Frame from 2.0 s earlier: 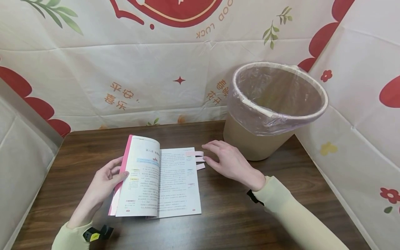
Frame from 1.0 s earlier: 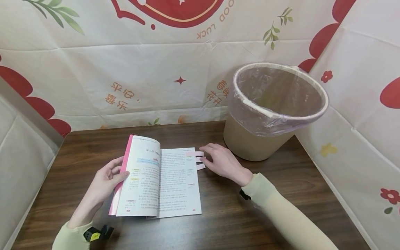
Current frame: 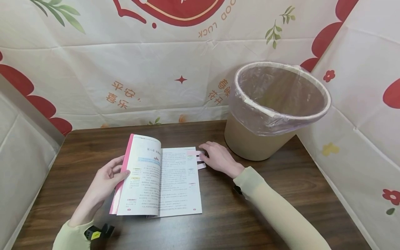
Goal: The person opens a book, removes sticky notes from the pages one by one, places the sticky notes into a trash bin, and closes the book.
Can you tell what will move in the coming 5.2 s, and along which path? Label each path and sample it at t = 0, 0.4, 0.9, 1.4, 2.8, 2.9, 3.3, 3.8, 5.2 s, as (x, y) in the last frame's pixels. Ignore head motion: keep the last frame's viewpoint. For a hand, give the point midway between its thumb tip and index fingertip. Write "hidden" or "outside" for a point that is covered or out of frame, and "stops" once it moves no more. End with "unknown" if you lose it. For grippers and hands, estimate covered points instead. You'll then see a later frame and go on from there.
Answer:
right hand: (206, 151) (205, 151) (204, 152) (204, 151) (207, 153) (206, 154) (204, 157) stops

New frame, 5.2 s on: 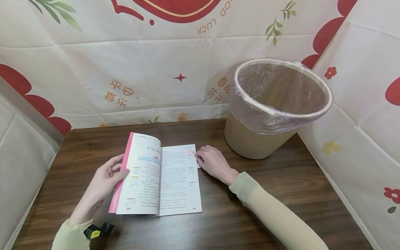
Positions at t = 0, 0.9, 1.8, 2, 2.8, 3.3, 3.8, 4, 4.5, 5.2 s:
pink sticky note strip: (193, 153) (193, 153) (192, 154) (192, 154) (192, 156) (193, 159) (194, 157) (195, 156) (197, 155) (202, 150)
right hand: (203, 157) (203, 158) (202, 160) (202, 160) (203, 161) (204, 161) (207, 162) (208, 161) (212, 159) (218, 155)

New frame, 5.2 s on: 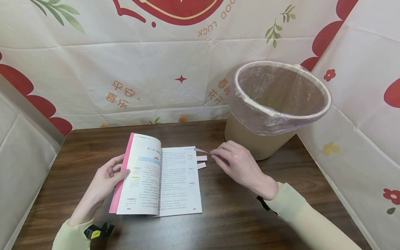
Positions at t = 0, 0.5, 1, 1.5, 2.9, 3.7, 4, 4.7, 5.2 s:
pink sticky note strip: (202, 151) (209, 137) (219, 124) (240, 105) (282, 88) (283, 94) (282, 94) hidden hidden
right hand: (219, 156) (228, 143) (239, 131) (260, 115) (298, 92) stops

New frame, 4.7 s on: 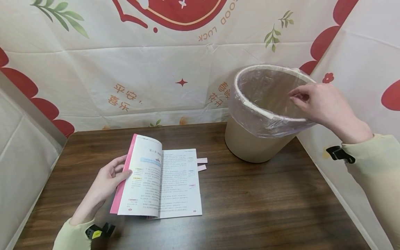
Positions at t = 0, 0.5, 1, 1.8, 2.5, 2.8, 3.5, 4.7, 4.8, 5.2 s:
right hand: (297, 98) (295, 98) (286, 98) (249, 120) (228, 138) (223, 142) (218, 150) (211, 155) stops

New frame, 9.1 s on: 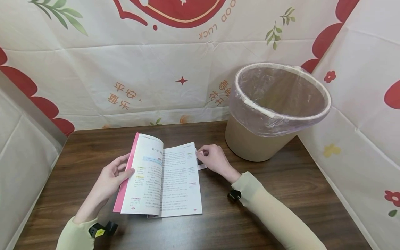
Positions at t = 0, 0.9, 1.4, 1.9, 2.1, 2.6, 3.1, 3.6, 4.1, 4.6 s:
pink-covered book: (161, 178) (163, 178) (165, 178) (165, 177) (165, 177) (166, 177) (167, 177) (168, 177) (169, 177) (171, 177)
pink sticky note strip: (199, 153) (196, 151) (194, 150) (192, 149) (191, 149) (188, 147) (184, 146) (178, 145) (173, 143) (168, 142)
left hand: (140, 162) (145, 162) (149, 162) (149, 162) (149, 162) (152, 161) (157, 160) (159, 161) (162, 162) (165, 161)
right hand: (203, 155) (201, 153) (199, 151) (196, 150) (196, 150) (192, 148) (187, 148) (181, 147) (177, 145) (172, 143)

